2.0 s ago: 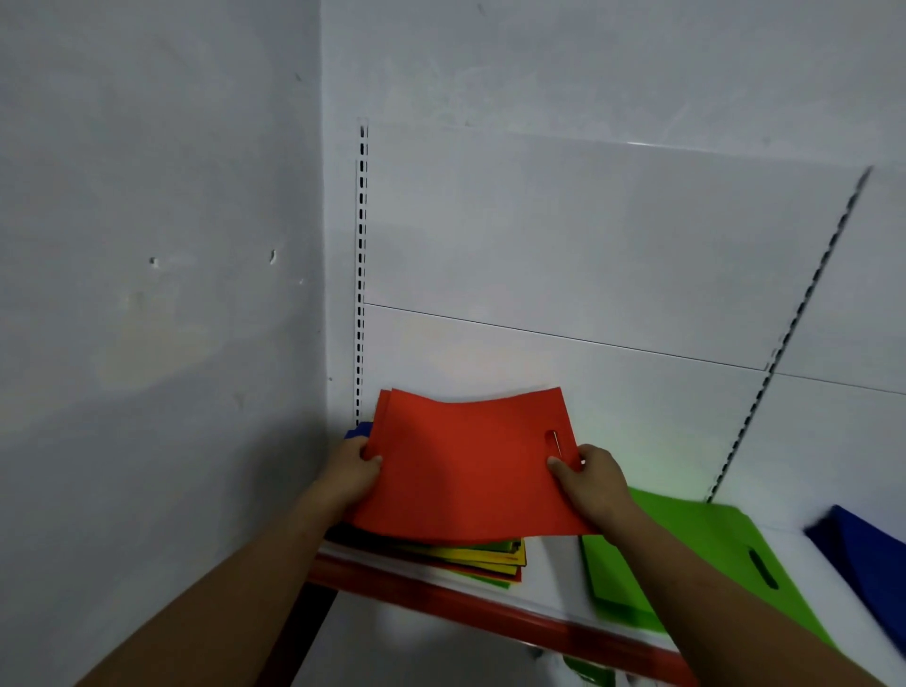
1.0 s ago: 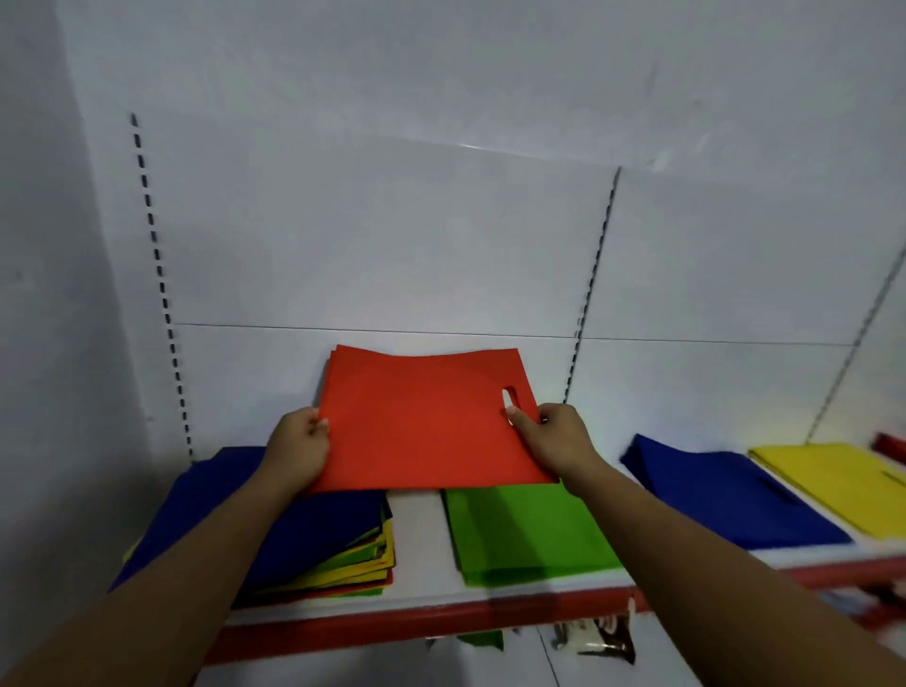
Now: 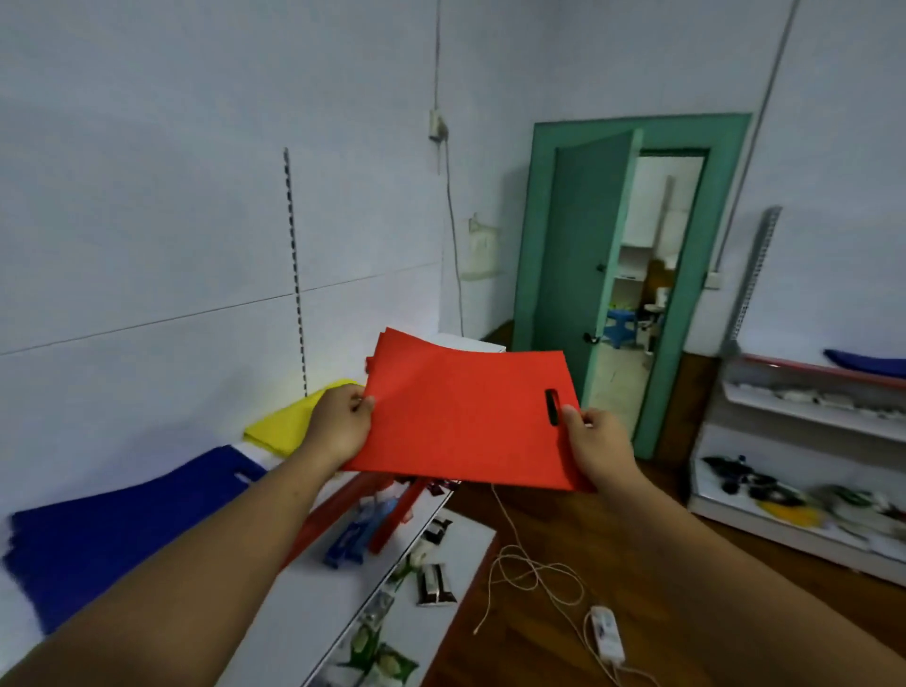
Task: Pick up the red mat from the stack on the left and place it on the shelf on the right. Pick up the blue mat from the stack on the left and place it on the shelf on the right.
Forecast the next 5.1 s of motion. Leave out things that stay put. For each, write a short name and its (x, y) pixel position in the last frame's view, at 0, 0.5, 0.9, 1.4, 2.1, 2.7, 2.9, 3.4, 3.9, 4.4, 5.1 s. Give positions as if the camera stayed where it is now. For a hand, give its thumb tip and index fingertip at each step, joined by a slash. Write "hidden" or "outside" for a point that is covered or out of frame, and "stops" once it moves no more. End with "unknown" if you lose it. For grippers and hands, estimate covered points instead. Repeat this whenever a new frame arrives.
red mats with handle slot: (464, 414) (537, 365) (553, 339) (524, 323) (430, 356) (426, 370) (429, 370) (429, 360) stops
left hand: (371, 399)/(376, 407) (472, 351)/(474, 357) (499, 326)/(502, 330) (481, 320)/(479, 320) (400, 365)/(398, 366) (403, 369)/(399, 383) (403, 369)/(390, 383) (410, 352)/(396, 354) (387, 334)/(379, 341) outside unknown
right hand: (569, 405)/(565, 434) (608, 357)/(604, 376) (613, 330)/(609, 343) (570, 310)/(569, 322) (459, 331)/(458, 338) (452, 346)/(451, 348) (453, 342)/(454, 354) (454, 330)/(452, 334) (397, 320)/(397, 328) (280, 512)/(263, 529) unknown

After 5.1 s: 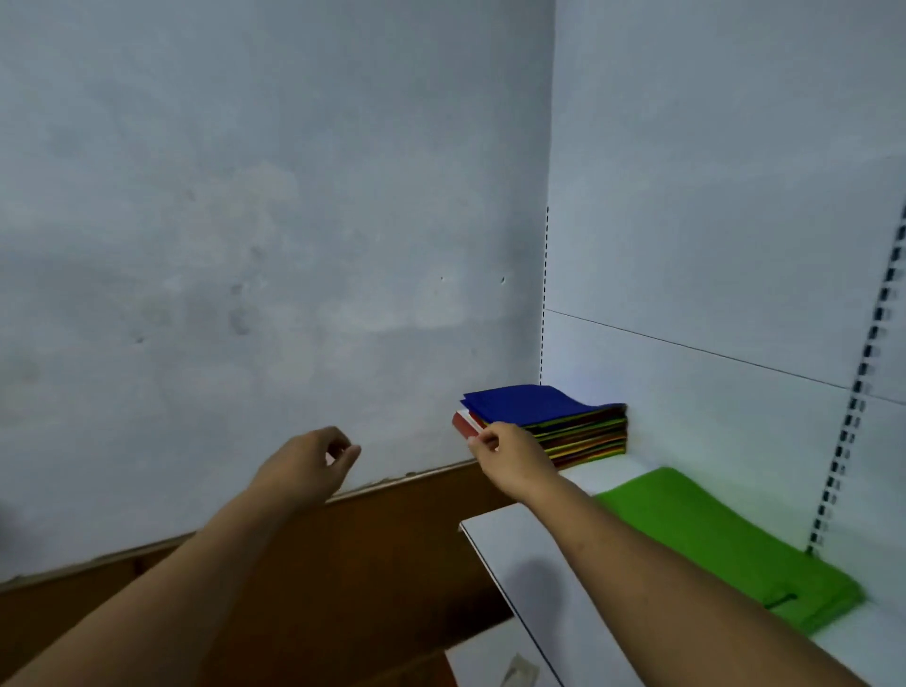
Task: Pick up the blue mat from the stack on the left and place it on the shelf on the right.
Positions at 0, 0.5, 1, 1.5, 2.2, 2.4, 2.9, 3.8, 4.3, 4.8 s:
blue mats with handle slot: (524, 404) (524, 404) (546, 426) (559, 429) (565, 432) (567, 419) (649, 446) outside outside outside
left hand: (359, 447)/(352, 454) (428, 377)/(424, 382) (493, 391)/(491, 393) (501, 397)/(499, 396) (501, 388)/(507, 385) (497, 385)/(511, 376) (576, 383)/(584, 384) outside outside outside
right hand: (471, 439)/(473, 445) (511, 382)/(516, 389) (554, 406)/(565, 403) (566, 405)/(593, 410) (586, 401)/(585, 420) (586, 398)/(580, 404) (673, 419)/(663, 432) outside outside outside

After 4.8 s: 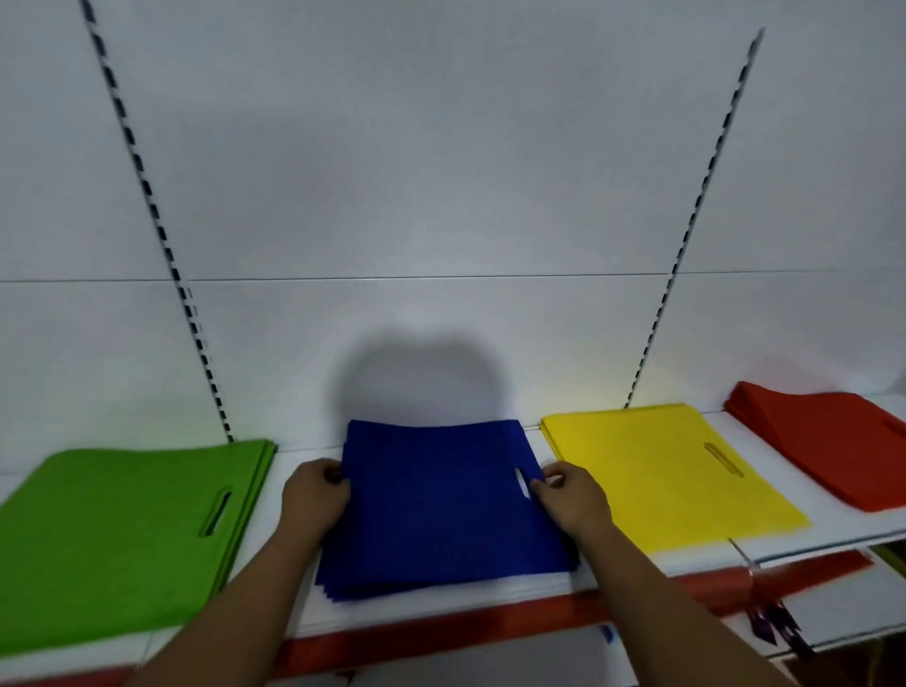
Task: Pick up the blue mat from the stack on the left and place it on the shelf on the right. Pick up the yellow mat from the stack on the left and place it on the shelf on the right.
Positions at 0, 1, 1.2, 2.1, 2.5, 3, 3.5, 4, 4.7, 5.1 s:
blue mats with handle slot: (439, 503) (436, 470) stops
left hand: (345, 486)/(355, 479) (174, 463)/(160, 460) outside unknown
right hand: (534, 480)/(540, 478) (365, 408)/(370, 412) (155, 474)/(173, 455) outside outside outside outside outside outside outside

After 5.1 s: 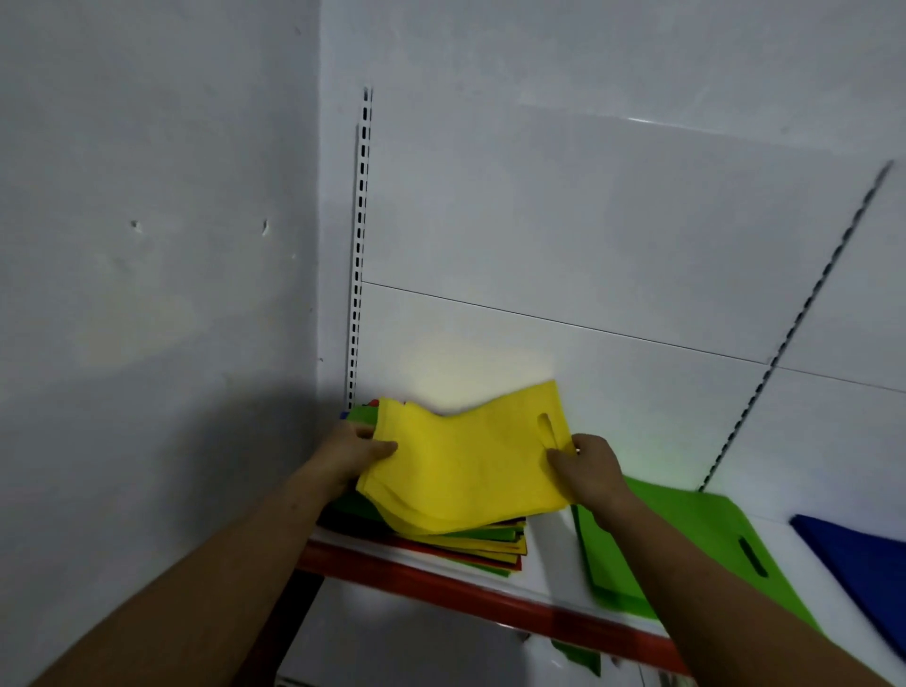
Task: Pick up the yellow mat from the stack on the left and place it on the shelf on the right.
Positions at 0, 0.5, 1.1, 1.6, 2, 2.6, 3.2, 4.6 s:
yellow mats with handle slot: (467, 465) (462, 445) (468, 445) (475, 431) (485, 418) (883, 503) outside outside
left hand: (398, 446)/(384, 438) (376, 438)/(369, 428) (386, 430)/(378, 422) (391, 426)/(382, 414) (384, 420)/(400, 410) (744, 447)/(734, 442) outside outside
right hand: (552, 454)/(565, 466) (547, 444)/(559, 458) (563, 445)/(574, 453) (570, 433)/(581, 451) (586, 426)/(589, 447) outside unknown

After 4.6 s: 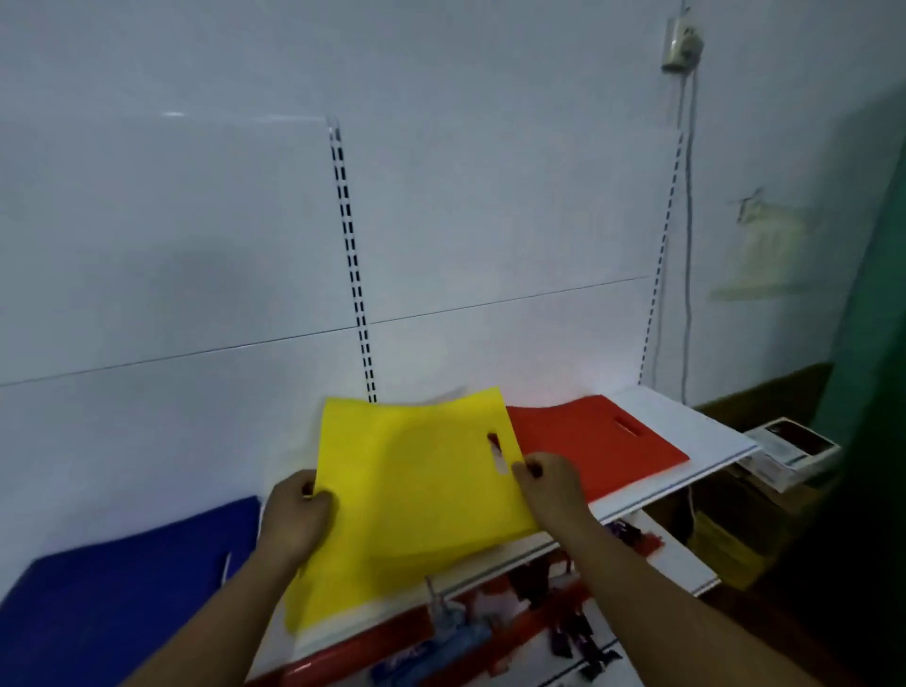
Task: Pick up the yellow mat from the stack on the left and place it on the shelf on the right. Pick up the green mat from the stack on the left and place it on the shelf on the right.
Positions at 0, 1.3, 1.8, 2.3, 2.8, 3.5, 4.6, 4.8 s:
yellow mats with handle slot: (415, 479) (387, 523) (381, 512) stops
left hand: (321, 500)/(337, 490) (317, 554)/(286, 554) (258, 496)/(232, 477) outside unknown
right hand: (517, 466)/(534, 486) (470, 496)/(480, 493) (402, 453)/(408, 441) outside unknown

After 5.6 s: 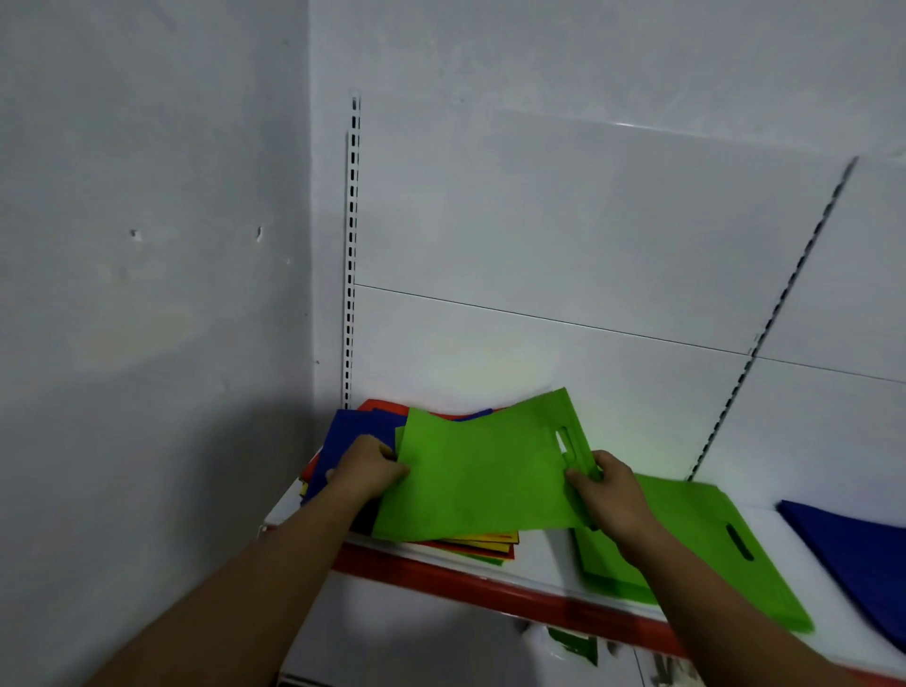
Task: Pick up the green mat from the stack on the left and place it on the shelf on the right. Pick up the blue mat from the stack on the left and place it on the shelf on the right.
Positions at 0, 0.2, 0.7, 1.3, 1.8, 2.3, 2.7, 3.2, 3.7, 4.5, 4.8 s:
green mats with handle slot: (481, 472) (479, 457) (597, 427) (669, 538) (669, 539) (688, 543) stops
blue mats with handle slot: (357, 432) (357, 432) (357, 432) (357, 432) (357, 432) (357, 432) (357, 432) (432, 469) (461, 471) (459, 457) (471, 428)
left hand: (412, 469)/(401, 464) (398, 451)/(405, 433) (506, 421)/(504, 386) (590, 523)/(605, 505) (580, 523)/(585, 503) (635, 440)/(635, 434) (374, 421)/(374, 415) (358, 473)/(349, 462) (387, 454)/(378, 434) (366, 445)/(389, 411) (385, 422)/(393, 389)
right hand: (573, 469)/(571, 466) (575, 458)/(576, 453) (728, 457)/(713, 467) (783, 572)/(773, 570) (778, 576)/(775, 569) (748, 498)/(744, 494) (553, 442)/(553, 453) (511, 467)/(514, 474) (549, 473)/(548, 473) (567, 458)/(560, 458) (586, 441)/(586, 457)

